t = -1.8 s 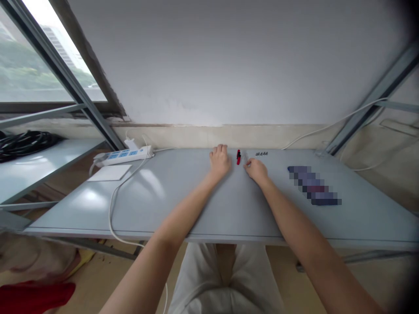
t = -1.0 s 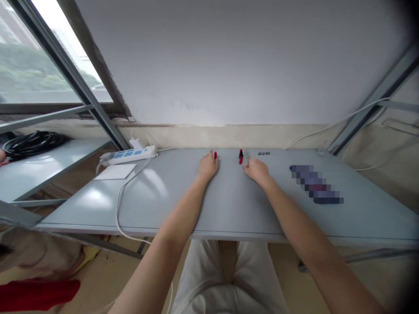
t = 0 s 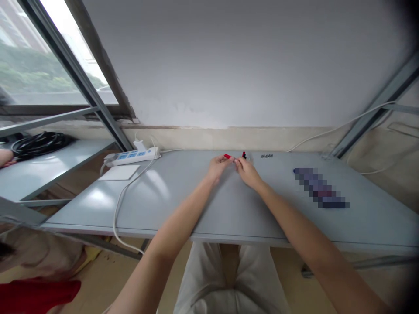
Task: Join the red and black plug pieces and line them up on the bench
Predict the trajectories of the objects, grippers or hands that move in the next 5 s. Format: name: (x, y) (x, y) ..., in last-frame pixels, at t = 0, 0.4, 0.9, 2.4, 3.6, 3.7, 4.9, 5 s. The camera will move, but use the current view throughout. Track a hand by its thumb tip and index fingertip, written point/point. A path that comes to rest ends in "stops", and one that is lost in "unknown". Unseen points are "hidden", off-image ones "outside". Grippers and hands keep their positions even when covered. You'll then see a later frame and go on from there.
red plug piece: (227, 157) (227, 161) (227, 162) (245, 166) (245, 169) (245, 169) (240, 167) (240, 168)
left hand: (234, 158)/(234, 160) (231, 160)/(232, 165) (227, 160)/(228, 164) (249, 169)/(247, 170) (245, 169)/(247, 168) (244, 169)/(246, 168) (237, 168)/(237, 168) (238, 168)/(237, 168)
right hand: (235, 161)/(233, 166) (233, 161)/(233, 167) (233, 166)/(234, 166) (251, 172)/(252, 172) (252, 172)/(253, 172) (252, 172)/(253, 171) (252, 172)/(250, 171) (251, 172)/(249, 170)

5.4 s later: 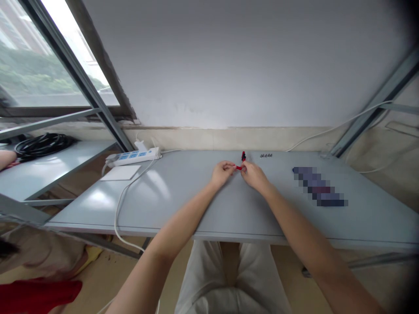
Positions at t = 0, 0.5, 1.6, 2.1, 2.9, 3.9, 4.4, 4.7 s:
red plug piece: (239, 167) (229, 163) (218, 158) stops
left hand: (236, 167)/(236, 167) (234, 165)/(231, 169) (221, 160)/(216, 151) (243, 170)/(246, 158) (238, 167)/(238, 167) stops
right hand: (243, 171)/(240, 169) (236, 171)/(233, 166) (257, 164)/(258, 164) (251, 169)/(255, 168) (249, 166)/(252, 165) (250, 169)/(250, 168) stops

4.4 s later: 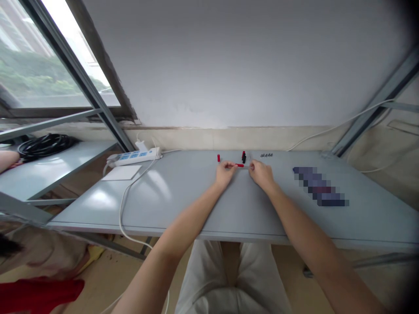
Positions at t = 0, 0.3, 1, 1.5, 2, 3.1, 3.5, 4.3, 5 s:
red plug piece: (240, 166) (239, 166) (240, 163) (240, 162) (225, 158) (222, 157) stops
black plug piece: (244, 160) (244, 160) (244, 160) (244, 160) (244, 160) (244, 160) (240, 160) (234, 162) (235, 166)
left hand: (237, 166)/(236, 167) (235, 167)/(235, 168) (237, 171)/(241, 162) (226, 160)/(231, 158) (207, 160)/(208, 157) (240, 168)/(246, 163) (244, 165)/(247, 156) (231, 165)/(230, 165) (233, 167)/(231, 166)
right hand: (252, 169)/(250, 167) (250, 169)/(248, 168) (244, 168)/(243, 166) (241, 168)/(242, 168) (226, 163)/(225, 164) (250, 169)/(248, 167) (252, 171)/(248, 165) (246, 169)/(246, 164) (249, 161)/(247, 160)

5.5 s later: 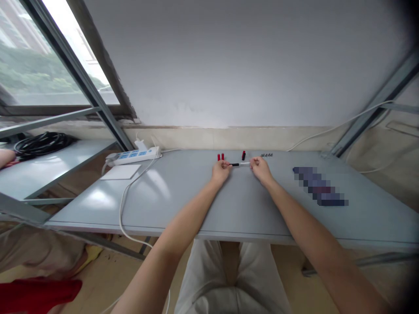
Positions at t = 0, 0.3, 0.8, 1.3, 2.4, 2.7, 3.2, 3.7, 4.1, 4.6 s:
black plug piece: (235, 165) (235, 164) (234, 164) (238, 165) (235, 161) (231, 157) (228, 157) stops
left hand: (231, 167)/(230, 166) (231, 165)/(230, 165) (231, 166)/(230, 165) (235, 167)/(234, 168) (226, 159)/(227, 160) (217, 158)/(219, 160) (217, 159)/(219, 161) (232, 165)/(234, 166) (244, 166)/(244, 153) (241, 160)/(242, 158)
right hand: (251, 160)/(250, 162) (251, 162)/(250, 164) (249, 162)/(250, 165) (248, 160)/(249, 163) (237, 167)/(237, 166) (230, 163)/(230, 162) (227, 161)/(227, 161) (243, 165)/(242, 165) (252, 166)/(251, 164) (248, 166)/(247, 162)

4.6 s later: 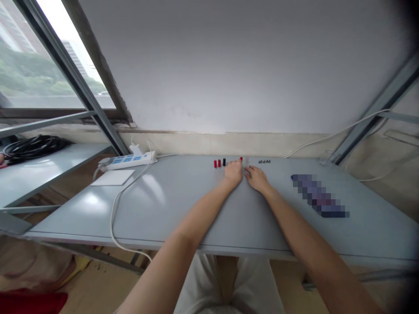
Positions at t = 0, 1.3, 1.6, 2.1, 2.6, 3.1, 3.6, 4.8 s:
black plug piece: hidden (233, 171) (233, 171) (233, 172) (234, 171) (235, 171) (236, 167) (230, 163)
left hand: (238, 167)/(239, 165) (229, 171)/(230, 175) (229, 170)/(229, 173) (230, 170)/(230, 175) (229, 170)/(231, 174) (231, 171)/(232, 172) (227, 168)/(228, 169) (226, 171)/(228, 173)
right hand: (246, 173)/(245, 168) (246, 166)/(247, 168) (247, 166)/(248, 167) (246, 166)/(248, 168) (244, 165)/(246, 169) (239, 171)/(241, 171) (239, 173)/(238, 171) (250, 166)/(253, 166)

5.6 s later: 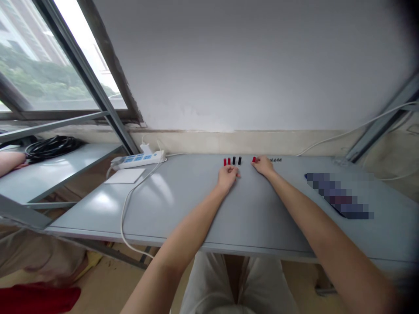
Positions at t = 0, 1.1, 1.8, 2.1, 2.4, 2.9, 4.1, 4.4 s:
red plug piece: (254, 160) (243, 170) (246, 170) (246, 169) (249, 162) (245, 161) stops
left hand: (237, 169)/(239, 172) (238, 170)/(239, 168) (242, 173)/(242, 171) (240, 172)/(239, 169) (241, 176)/(243, 177) (241, 176)/(243, 179) (246, 181)/(248, 176) (246, 181)/(248, 177)
right hand: (252, 163)/(254, 164) (253, 172)/(251, 171) (252, 172)/(249, 172) (249, 172)/(248, 170) (247, 169)/(249, 169) (243, 167)/(244, 167) (250, 174)/(249, 170) (250, 174)/(249, 170)

